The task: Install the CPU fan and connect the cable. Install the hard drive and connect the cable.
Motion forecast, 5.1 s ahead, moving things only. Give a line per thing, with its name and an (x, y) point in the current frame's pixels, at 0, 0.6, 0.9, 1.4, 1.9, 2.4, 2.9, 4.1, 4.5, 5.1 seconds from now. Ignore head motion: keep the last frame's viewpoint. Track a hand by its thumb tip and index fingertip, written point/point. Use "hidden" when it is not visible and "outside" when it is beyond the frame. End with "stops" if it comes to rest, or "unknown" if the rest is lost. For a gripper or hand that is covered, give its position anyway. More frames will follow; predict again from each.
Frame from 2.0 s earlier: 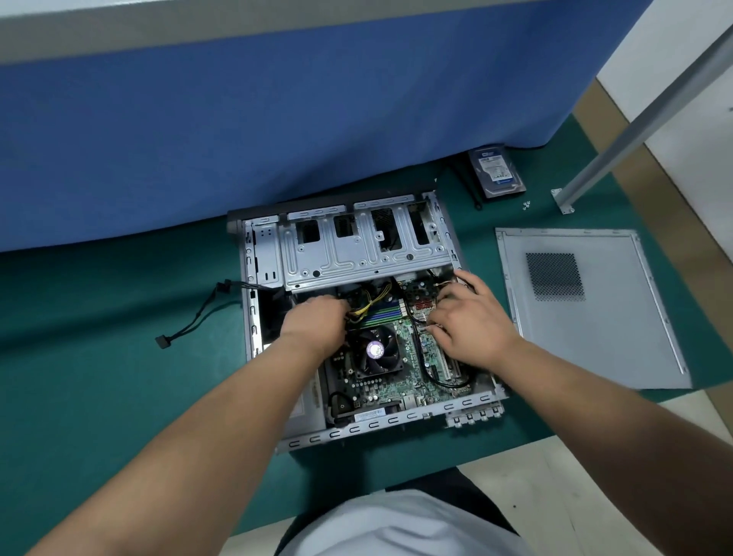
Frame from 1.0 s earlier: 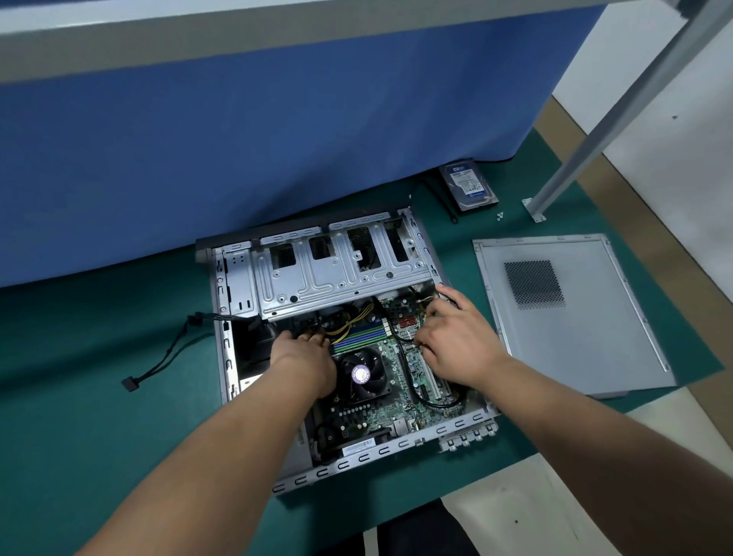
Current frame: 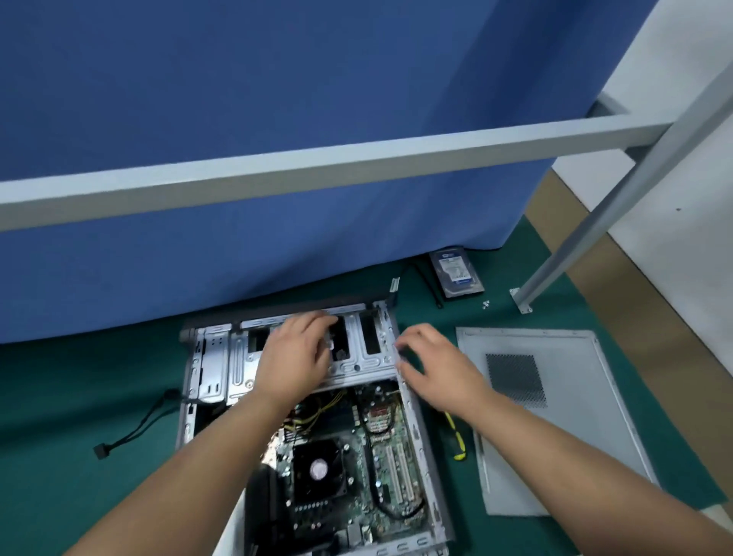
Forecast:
3.5-inch hard drive: (456, 272) (455, 263) (453, 265) (448, 274) (383, 325) (336, 424) (350, 452) (358, 391) (347, 351) (341, 337)
left hand: (322, 341)/(333, 317) (349, 300)/(342, 294) (348, 302)/(341, 295) (351, 302)/(347, 292) (330, 348)/(338, 339) (309, 429)/(315, 424) (325, 437)/(327, 433) (345, 394)/(351, 395) (343, 404)/(341, 400) (341, 389)/(354, 352)
right hand: (401, 355)/(399, 338) (443, 283)/(462, 275) (437, 282)/(461, 271) (435, 289)/(460, 282) (364, 354)/(395, 341) (355, 426)/(328, 441) (357, 498)/(356, 452) (372, 416)/(375, 386) (366, 390)/(372, 361) (373, 389)/(372, 362)

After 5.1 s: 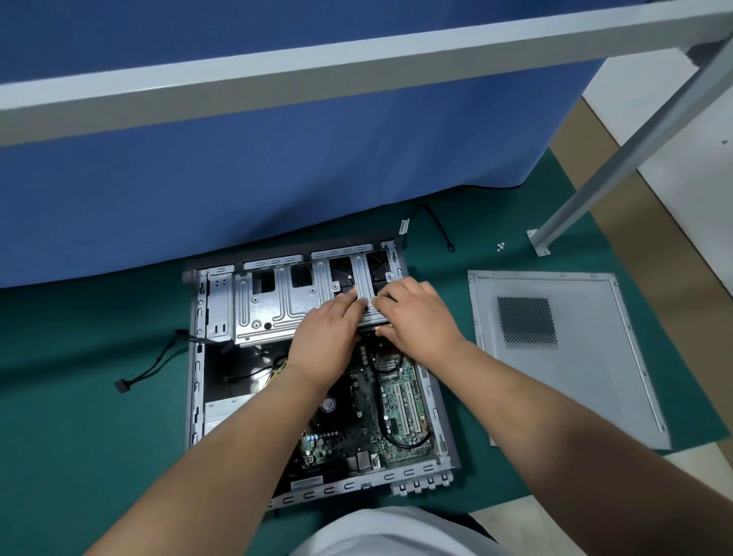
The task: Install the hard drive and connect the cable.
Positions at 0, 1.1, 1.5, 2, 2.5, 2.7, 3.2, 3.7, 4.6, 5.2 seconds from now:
yellow and green screwdriver: (458, 318) (458, 318) (458, 318) (458, 318) (458, 318) (458, 318) hidden hidden (449, 327) (391, 331)
small silver screw: hidden hidden hidden hidden hidden (411, 295) (390, 317) (384, 318) (373, 314) (317, 317)
left hand: (347, 332)/(360, 296) (415, 252)/(409, 238) (407, 250)/(409, 247) (405, 251)/(409, 248) (377, 243)/(388, 233) (389, 288)/(394, 278) (387, 320)/(390, 313) (380, 319)/(381, 319) (364, 318)/(368, 315) (322, 323)/(333, 316)
right hand: (380, 332)/(380, 305) (486, 277)/(486, 268) (508, 249)/(503, 247) (511, 254)/(502, 255) (436, 281)/(433, 278) (413, 296)/(410, 292) (394, 319)/(390, 316) (389, 320)/(383, 316) (449, 341)/(454, 345) (412, 339)/(402, 324)

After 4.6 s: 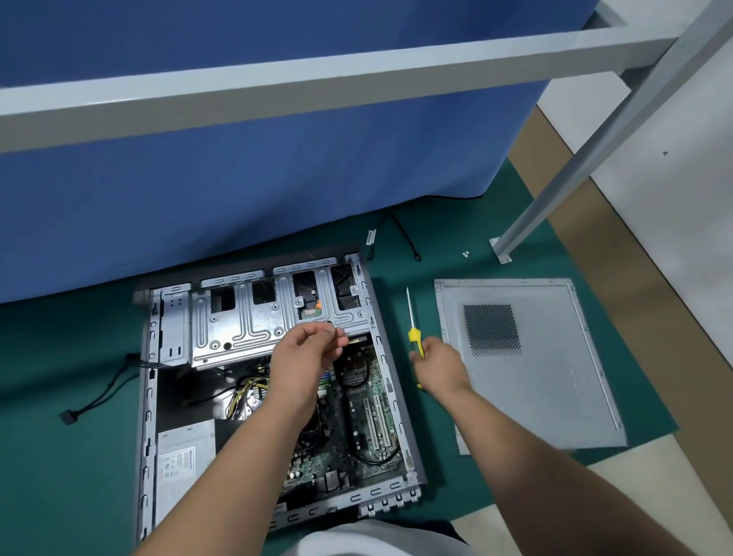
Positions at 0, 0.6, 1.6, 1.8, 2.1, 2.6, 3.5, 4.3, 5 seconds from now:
yellow and green screwdriver: (416, 338) (354, 347) (344, 334) (341, 334) (334, 336) (345, 329) (319, 257) (292, 261) (283, 261)
small silver screw: (337, 330) (279, 336) (268, 350) (267, 348) (264, 350) (273, 342) (284, 298) (274, 300) hidden
left hand: (328, 334)/(332, 331) (284, 342)/(296, 333) (269, 354)/(281, 345) (266, 353)/(282, 344) (266, 353)/(279, 345) (271, 347)/(278, 339) (274, 330)/(274, 302) (276, 329)/(275, 302) (300, 280)/(297, 281)
right hand: (416, 352)/(422, 356) (376, 355)/(365, 340) (379, 328)/(383, 314) (374, 328)/(380, 311) (368, 332)/(373, 306) (366, 326)/(391, 301) (330, 246)/(340, 203) (293, 253)/(277, 204) (264, 258)/(257, 226)

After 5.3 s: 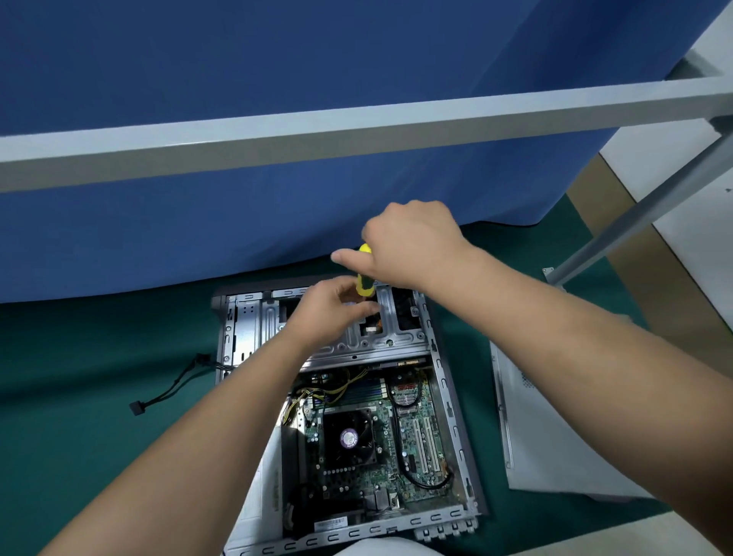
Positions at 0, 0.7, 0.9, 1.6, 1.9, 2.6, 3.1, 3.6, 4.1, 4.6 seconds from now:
yellow and green screwdriver: (365, 284) (362, 284) (366, 287) (361, 277) (361, 290) (391, 290) (468, 325) (447, 316) (448, 320) (477, 328)
left hand: (375, 304)/(368, 297) (370, 301)/(358, 302) (375, 308)/(369, 301) (373, 304)/(361, 306) (371, 307)/(366, 302) (381, 304)/(382, 301) (414, 372)/(409, 323) (408, 365)/(406, 319) (409, 366)/(405, 322) (414, 337)/(405, 315)
right hand: (336, 253)/(390, 255) (360, 276)/(350, 256) (343, 249)/(393, 256) (346, 288)/(350, 264) (361, 272)/(347, 263) (412, 289)/(404, 272) (454, 335)/(468, 346) (430, 332)/(440, 334) (429, 332)/(440, 336) (457, 326)/(467, 343)

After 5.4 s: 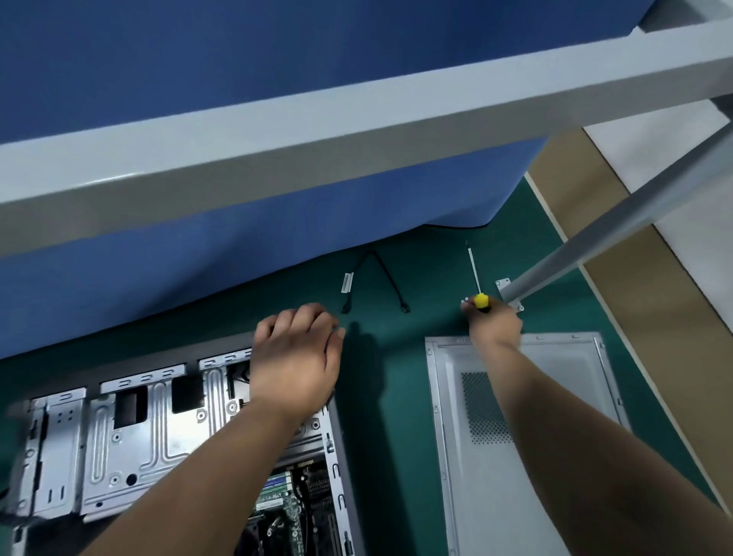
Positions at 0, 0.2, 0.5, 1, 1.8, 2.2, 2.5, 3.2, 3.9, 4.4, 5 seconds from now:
yellow and green screwdriver: (481, 302) (478, 302) (479, 302) (433, 347) (294, 507) (257, 546) (227, 538) (261, 493) (264, 490) (258, 496) (296, 475)
small silver screw: hidden hidden hidden hidden (242, 554) (174, 495) (167, 505) (164, 516) (158, 514) (158, 517) (191, 496)
left hand: (331, 330)/(326, 333) (331, 330)/(327, 333) (329, 329)/(325, 333) (329, 360)/(333, 339) outside/(240, 550) (172, 501)/(168, 495) (157, 509)/(167, 490) (163, 516)/(172, 510) (161, 518)/(171, 513) (162, 521)/(176, 517) (188, 511)/(206, 486)
right hand: (468, 301)/(471, 305) (468, 301)/(472, 310) (472, 303)/(473, 311) (395, 364)/(392, 357) (240, 549)/(261, 530) outside outside/(252, 509) (294, 481)/(319, 452) (296, 481)/(323, 447) (291, 488)/(319, 445) (329, 469)/(366, 440)

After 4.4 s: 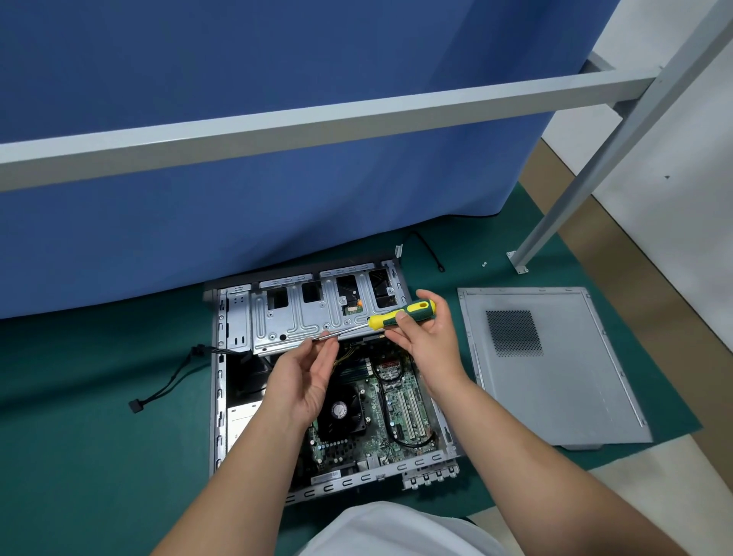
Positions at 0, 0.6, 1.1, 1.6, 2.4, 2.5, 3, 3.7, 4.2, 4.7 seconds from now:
yellow and green screwdriver: (378, 322) (396, 319) (435, 255) (414, 241) (400, 245) (400, 245) (401, 246) (399, 250) stops
small silver screw: (314, 340) (331, 332) (392, 284) (396, 279) (396, 276) (397, 278) hidden hidden hidden hidden
left hand: (316, 343)/(324, 342) (332, 338)/(337, 331) (368, 315)/(367, 310) (378, 342)/(379, 306) (386, 314)/(378, 294) (386, 295)/(379, 280) (404, 270)/(393, 272) (401, 273)/(401, 267) stops
right hand: (399, 314)/(414, 292) (419, 309)/(437, 299) (452, 243)/(470, 217) (419, 232)/(425, 191) (395, 244)/(395, 209) (387, 240)/(394, 215) (385, 225)/(397, 214) (393, 231)/(403, 227) (383, 227)/(414, 226) (385, 227)/(411, 222)

